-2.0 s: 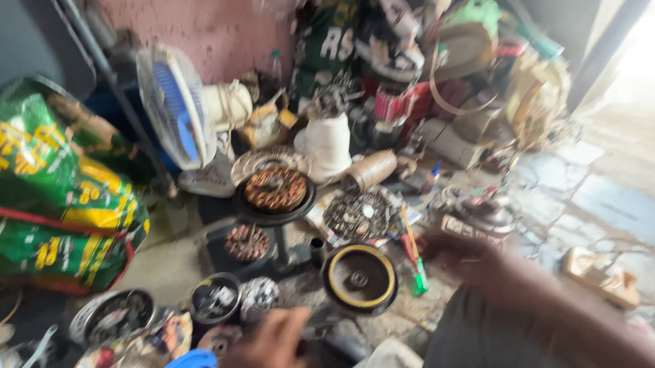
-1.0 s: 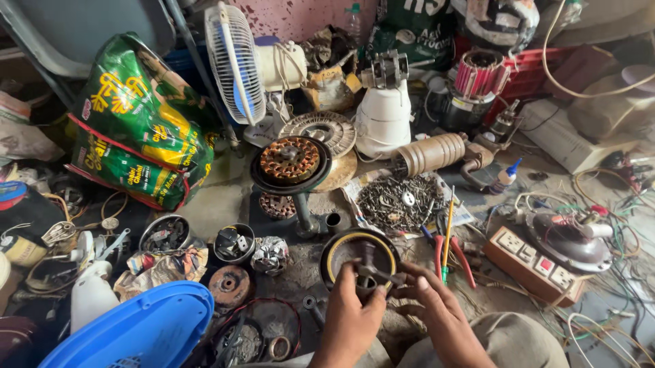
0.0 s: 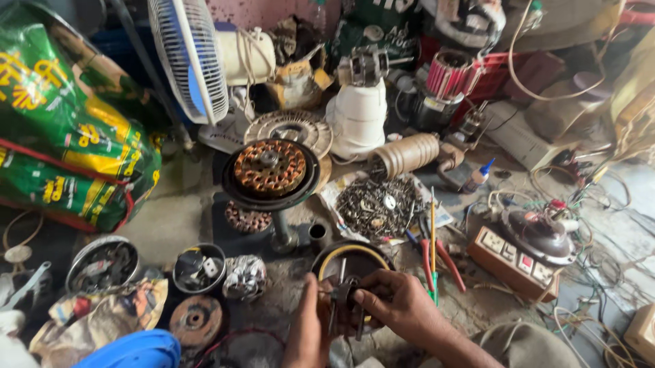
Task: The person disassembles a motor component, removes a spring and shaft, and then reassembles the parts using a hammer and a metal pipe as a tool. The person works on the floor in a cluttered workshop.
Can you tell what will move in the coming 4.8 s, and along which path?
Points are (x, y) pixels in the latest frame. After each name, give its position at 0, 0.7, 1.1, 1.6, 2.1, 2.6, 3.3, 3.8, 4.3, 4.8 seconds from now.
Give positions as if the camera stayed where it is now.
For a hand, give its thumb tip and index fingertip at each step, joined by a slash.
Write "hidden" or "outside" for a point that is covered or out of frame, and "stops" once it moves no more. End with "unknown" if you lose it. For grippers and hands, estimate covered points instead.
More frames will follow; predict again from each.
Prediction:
threaded bolt with T-handle: (339, 295) (328, 295) (325, 290) (373, 308) (345, 302) (335, 295) (325, 286) stops
hex nut with rod handle: (361, 304) (357, 298) (353, 291) (398, 308) (366, 303) (364, 298) (352, 286) (356, 287) (352, 277) (355, 279)
short metal sleeve: (348, 296) (339, 294) (339, 290) (382, 310) (353, 303) (344, 297) (335, 287) stops
left hand: (309, 282)/(339, 289) (309, 283)/(326, 287) (306, 277)/(322, 287) (206, 261)/(237, 266) (335, 278)/(349, 292) (327, 276)/(336, 284) (319, 267)/(323, 281) (322, 270)/(325, 280) (320, 269)/(325, 283) (316, 269)/(322, 284)
right hand: (359, 297)/(360, 295) (360, 285)/(355, 299) (353, 312)/(354, 291) (390, 319)/(388, 301) (376, 320)/(363, 299) (381, 292)/(383, 291) (366, 289)/(356, 310) (361, 274)/(361, 259) (360, 284)/(362, 270) (364, 280)/(361, 270)

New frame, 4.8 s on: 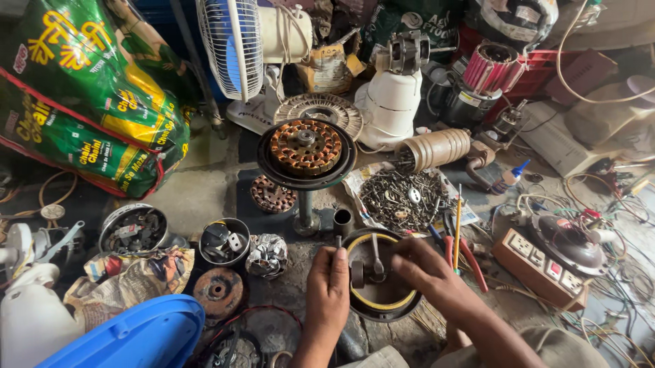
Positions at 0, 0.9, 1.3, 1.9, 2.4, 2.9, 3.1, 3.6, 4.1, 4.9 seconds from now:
threaded bolt with T-handle: (348, 273) (346, 272) (352, 272) (352, 271) (350, 266) (348, 269) (302, 254) (311, 259) (313, 260) (350, 271)
hex nut with rod handle: (378, 266) (376, 267) (382, 270) (387, 267) (401, 270) (383, 271) (420, 258) hidden hidden (376, 275)
short metal sleeve: (357, 274) (353, 271) (356, 273) (356, 273) (349, 269) (390, 290) (385, 284) (374, 270) stops
left hand: (339, 252)/(344, 267) (336, 251)/(342, 266) (339, 253)/(343, 267) (337, 253)/(343, 266) (328, 247)/(338, 264) (328, 244)/(334, 263) (279, 240)/(291, 253) (283, 243)/(292, 260) (288, 242)/(298, 261) (333, 244)/(334, 263)
right hand: (388, 267)/(383, 257) (390, 263)/(389, 261) (392, 264)/(384, 261) (381, 263)/(377, 256) (406, 261)/(407, 264) (392, 263)/(383, 267) (415, 260)/(414, 254) (377, 287)/(373, 255) (379, 288)/(378, 260) (375, 274)/(368, 263)

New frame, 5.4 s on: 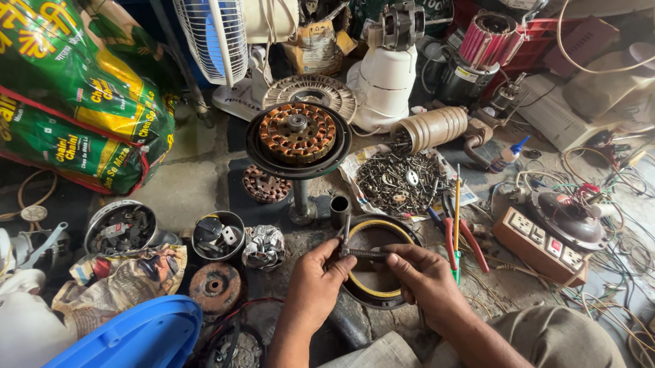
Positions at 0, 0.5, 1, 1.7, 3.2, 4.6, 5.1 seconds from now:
hex nut with rod handle: (393, 261) (393, 260) (399, 266) (401, 266) (399, 253) stops
left hand: (355, 256)/(352, 242) (354, 253)/(349, 245) (363, 260)/(352, 239) (362, 259)/(351, 236) (351, 249)/(349, 233) (345, 244)/(347, 235) (347, 244)/(349, 238)
right hand: (390, 259)/(382, 254) (390, 257)/(380, 251) (396, 261)/(382, 257) (397, 263)/(383, 257) (400, 266)/(398, 244) (408, 252)/(399, 245) (407, 253)/(398, 244)

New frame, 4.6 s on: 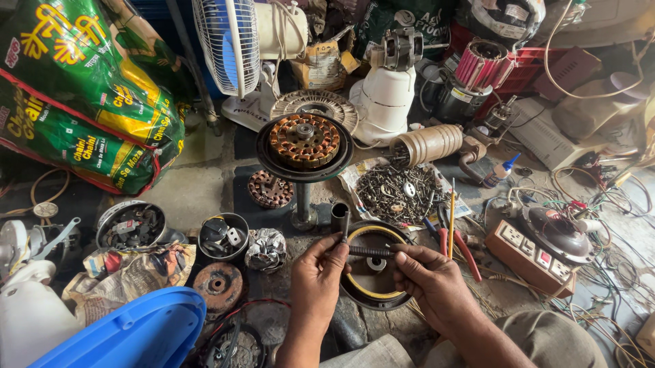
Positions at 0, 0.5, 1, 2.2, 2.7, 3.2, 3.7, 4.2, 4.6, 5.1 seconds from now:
hex nut with rod handle: (400, 258) (401, 260) (431, 264) (400, 260) (402, 260) (401, 261) (395, 256) (396, 256) (394, 255) (391, 258)
right hand: (405, 258)/(397, 251) (404, 258)/(396, 251) (434, 261)/(431, 244) (406, 253)/(396, 251) (403, 270)/(406, 245) (408, 266)/(409, 255) (451, 279)/(448, 268) (427, 280)/(431, 278) (434, 289)/(438, 284) (433, 303)/(433, 292)

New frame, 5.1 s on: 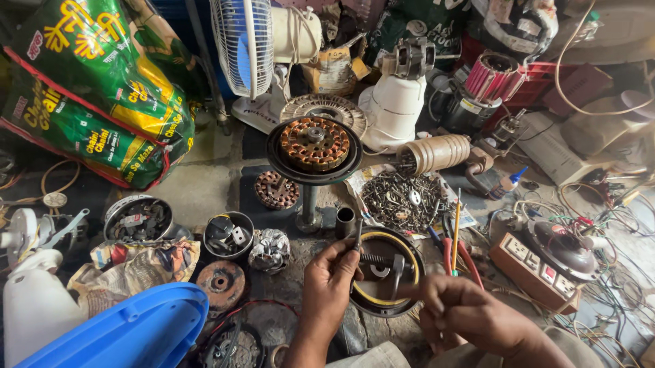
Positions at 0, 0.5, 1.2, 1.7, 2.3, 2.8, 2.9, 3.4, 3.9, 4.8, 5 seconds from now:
threaded bolt with T-handle: (372, 259) (369, 259) (367, 260) (368, 260) (366, 264) (368, 264) (370, 266) (368, 266) (363, 254) (359, 245) (366, 249)
hex nut with rod handle: (398, 264) (392, 262) (385, 263) (386, 262) (381, 265) (382, 266) (383, 270) (379, 269) (379, 264) (367, 247) (377, 255)
left hand: (356, 253)/(362, 247) (354, 254)/(358, 246) (352, 253)/(358, 246) (352, 257)/(358, 249) (354, 257)/(361, 250) (356, 258)/(364, 253) (357, 259)/(365, 255) (356, 259)/(363, 253) (361, 250)/(353, 240) (358, 242)/(348, 237) (366, 245)/(355, 237)
right hand: (440, 311)/(440, 300) (432, 307)/(430, 294) (430, 309)/(422, 295) (437, 300)/(434, 288) (436, 306)/(433, 305) (426, 300)/(422, 296) (418, 298)/(416, 295) (420, 302)/(417, 294) (465, 253)/(461, 245) (356, 336)/(355, 337) (353, 352)/(352, 347)

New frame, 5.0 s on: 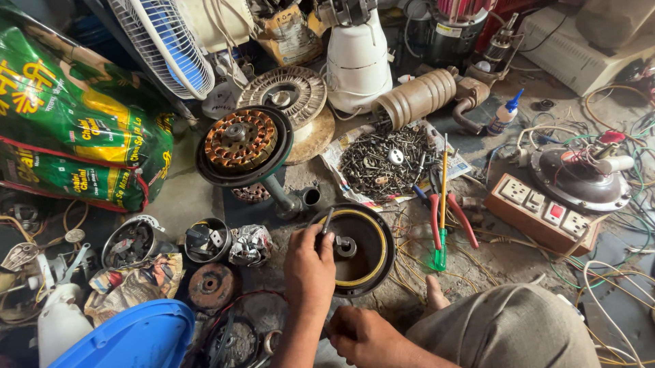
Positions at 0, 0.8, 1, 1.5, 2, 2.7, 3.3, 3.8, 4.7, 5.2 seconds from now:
threaded bolt with T-handle: (332, 239) (343, 236) (341, 235) (340, 233) (340, 240) (345, 235) (334, 240) stops
thick dark metal cylinder: (328, 322) (328, 322) (328, 322) (328, 322) (328, 322) (328, 322) (328, 322) (327, 311) (361, 239) (361, 228)
left hand: (329, 235)/(319, 227) (351, 238)/(341, 228) (349, 235)/(335, 228) (348, 235)/(336, 231) (340, 250)/(332, 228) (331, 249)/(341, 218) (315, 247)/(317, 232) (317, 252)/(312, 246) (316, 248)/(316, 241) (318, 250)/(317, 243)
right hand: (334, 342)/(335, 336) (337, 345)/(336, 336) (337, 345)/(336, 335) (342, 339)/(337, 328) (368, 257)/(367, 234) (346, 263)/(348, 229) (355, 273)/(357, 238) (333, 338)/(340, 302) (374, 256)/(373, 208) (371, 254)/(374, 205)

